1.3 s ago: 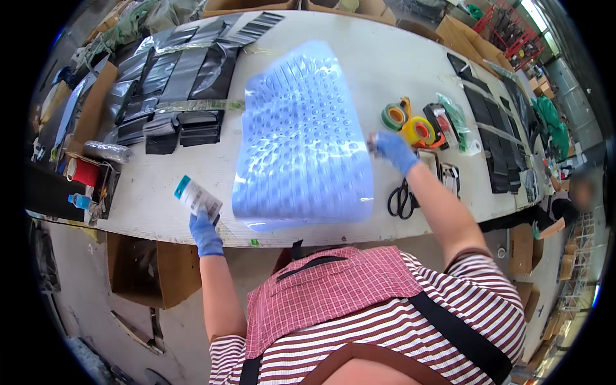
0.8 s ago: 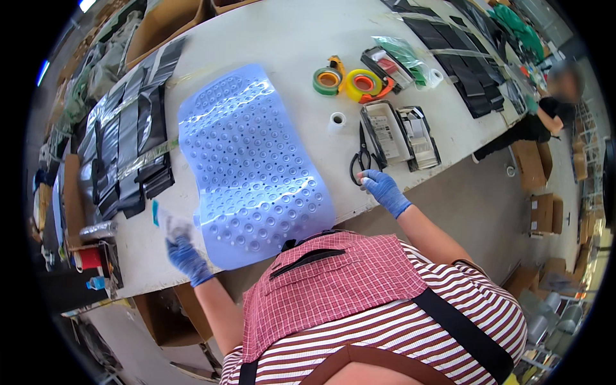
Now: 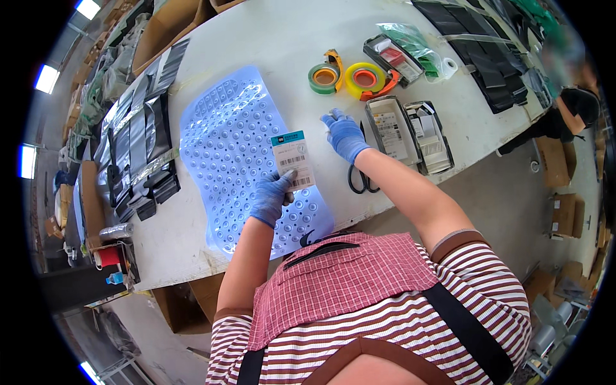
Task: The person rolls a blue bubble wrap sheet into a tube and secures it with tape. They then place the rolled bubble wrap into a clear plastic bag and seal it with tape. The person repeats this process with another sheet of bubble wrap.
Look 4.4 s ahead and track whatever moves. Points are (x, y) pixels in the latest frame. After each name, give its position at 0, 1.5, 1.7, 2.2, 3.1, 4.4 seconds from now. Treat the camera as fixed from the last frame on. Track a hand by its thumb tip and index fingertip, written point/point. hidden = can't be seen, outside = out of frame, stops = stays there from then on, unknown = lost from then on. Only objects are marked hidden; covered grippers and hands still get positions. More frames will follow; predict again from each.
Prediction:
white and teal barcode label card: (293, 161) (353, 117) (347, 120) stops
left hand: (293, 171)/(295, 177) (288, 172)/(288, 165) (287, 186)/(283, 172) (295, 201)/(287, 179) (304, 209)/(299, 187) (304, 215)/(301, 193)
right hand: (330, 134)/(325, 116) (331, 152)/(331, 130) (334, 182)/(332, 163) (341, 202)/(337, 190) (346, 203)/(342, 190) (346, 203)/(343, 191)

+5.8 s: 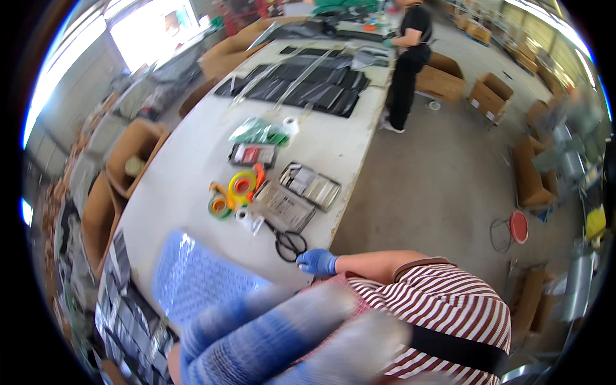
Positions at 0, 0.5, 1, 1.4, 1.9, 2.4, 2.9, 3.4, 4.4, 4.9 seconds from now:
left hand: (385, 326)/(398, 299) (424, 361)/(439, 336) (376, 351)/(383, 331) (231, 353)/(201, 323) outside/(223, 381) (270, 376)/(268, 363) (309, 343)/(305, 333) (320, 318)/(317, 310) (438, 191)/(433, 196) (466, 123)/(464, 125)
right hand: (300, 266)/(298, 264) (310, 260)/(308, 258) (310, 261)/(308, 260) (313, 265)/(312, 264) (312, 262)/(313, 257) (307, 286)/(303, 274) (363, 271)/(359, 261) (371, 285)/(368, 283) (471, 208)/(466, 210) (495, 209)/(491, 210)

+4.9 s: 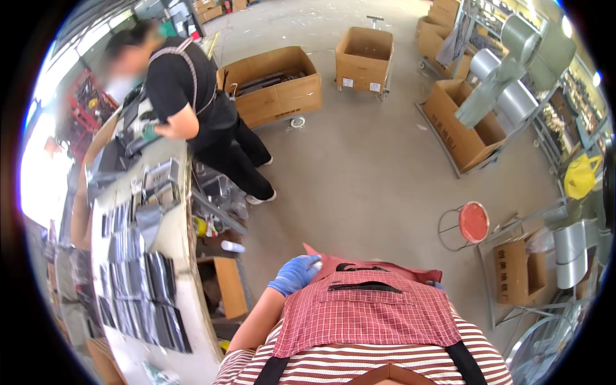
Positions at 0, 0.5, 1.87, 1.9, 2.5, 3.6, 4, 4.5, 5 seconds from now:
black zippered waist pouch: (221, 114) (221, 114) (231, 113) (230, 112) (231, 104) (233, 115) (232, 109) (229, 116) (230, 128)
left hand: (320, 264)/(320, 259) (313, 180)/(313, 183) (228, 100)/(223, 97) (228, 99)/(224, 97) (225, 88)/(223, 91) (224, 103)/(220, 103) (222, 98)/(218, 99) (221, 100)/(220, 102) (234, 106)/(237, 109)
right hand: (428, 278)/(424, 281) (423, 213)/(422, 214) (328, 107)/(330, 112) (327, 107)/(328, 112) (325, 107)/(326, 112) (230, 90)/(227, 92) (237, 83)/(233, 83) (231, 95)/(229, 95) (235, 100)/(231, 102)

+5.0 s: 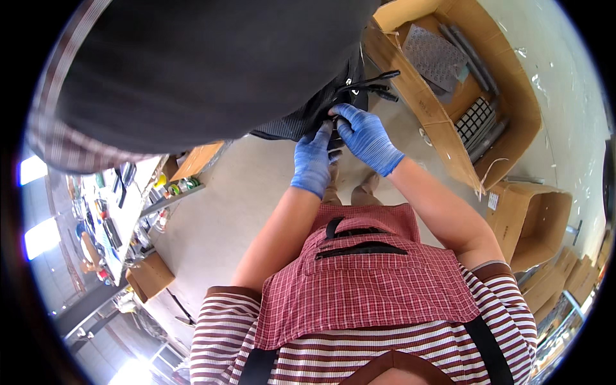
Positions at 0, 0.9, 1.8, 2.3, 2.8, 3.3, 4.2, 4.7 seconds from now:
black zippered waist pouch: (310, 111) (306, 107) (303, 113) (303, 100) (295, 103) (270, 117) (280, 121) (280, 121)
black and grey electronic device with cable: hidden hidden hidden hidden (309, 101) (312, 101) (367, 149) (393, 118)
left hand: (328, 121)/(332, 124) (302, 142)/(298, 147) (271, 112)/(262, 101) (288, 118)/(277, 103) (292, 138)/(277, 107) (287, 143)/(278, 112) (339, 165)/(329, 152) (317, 160)/(320, 142)
right hand: (339, 120)/(333, 111) (335, 121)/(336, 115) (313, 139)/(315, 130) (294, 151)/(293, 129) (298, 115)/(324, 81) (306, 109)/(329, 79) (394, 141)/(369, 118) (406, 115)/(406, 94)

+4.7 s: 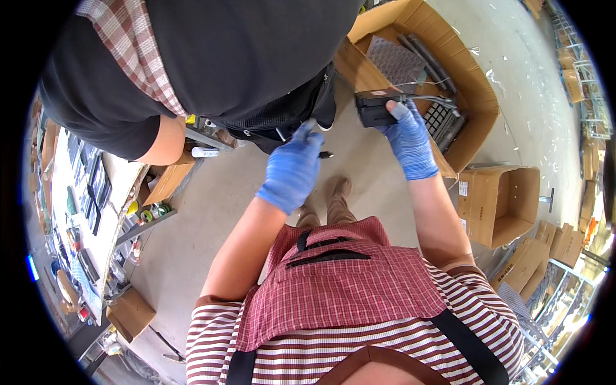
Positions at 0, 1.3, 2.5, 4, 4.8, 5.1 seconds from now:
translucent blue suction-cup bath mat: (83, 279) (83, 279) (83, 279) (83, 279) (81, 307) (86, 309)
black zippered waist pouch: (284, 114) (270, 121) (343, 72) hidden hidden hidden
black and grey electronic device with cable: (379, 108) (315, 103) hidden hidden hidden hidden
left hand: (313, 153)/(314, 137) (313, 146)/(318, 130) (261, 316)/(258, 312) (134, 342)/(134, 340) (87, 334)/(86, 330) (85, 328)/(84, 324)
right hand: (392, 103)/(388, 88) (319, 106)/(314, 85) (307, 199)/(309, 194) (98, 294)/(101, 291) (80, 323)/(81, 323) (83, 276)/(82, 268)

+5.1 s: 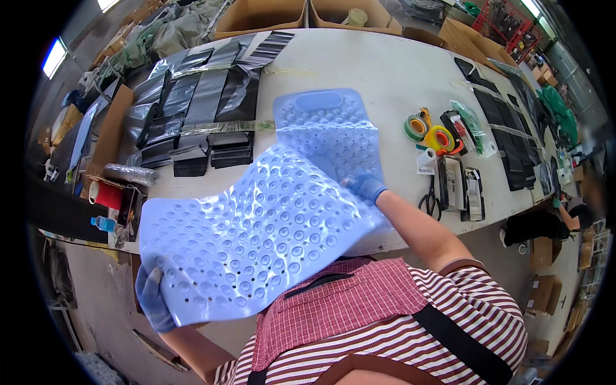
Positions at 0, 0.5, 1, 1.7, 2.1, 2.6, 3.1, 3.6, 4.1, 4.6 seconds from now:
translucent blue suction-cup bath mat: (255, 236) (246, 194) (314, 141) (308, 144) (310, 148) (305, 151) (308, 152) (308, 145) (307, 139) (311, 160)
left hand: (154, 270)/(156, 254) (140, 145)/(145, 130) (248, 78)/(254, 61) (302, 186)/(302, 184) (311, 213)/(306, 196) (306, 213)/(299, 205) (310, 212)/(304, 201) (304, 187)/(301, 179) (306, 183)/(302, 154) (312, 205)/(310, 186)
right hand: (346, 176)/(357, 166) (334, 189)/(340, 185) (345, 212)/(340, 216) (334, 218)/(330, 205) (330, 212)/(329, 193) (330, 210)/(335, 203) (331, 201)/(336, 194) (323, 188)/(323, 177) (317, 173)/(317, 154) (326, 202)/(324, 187)

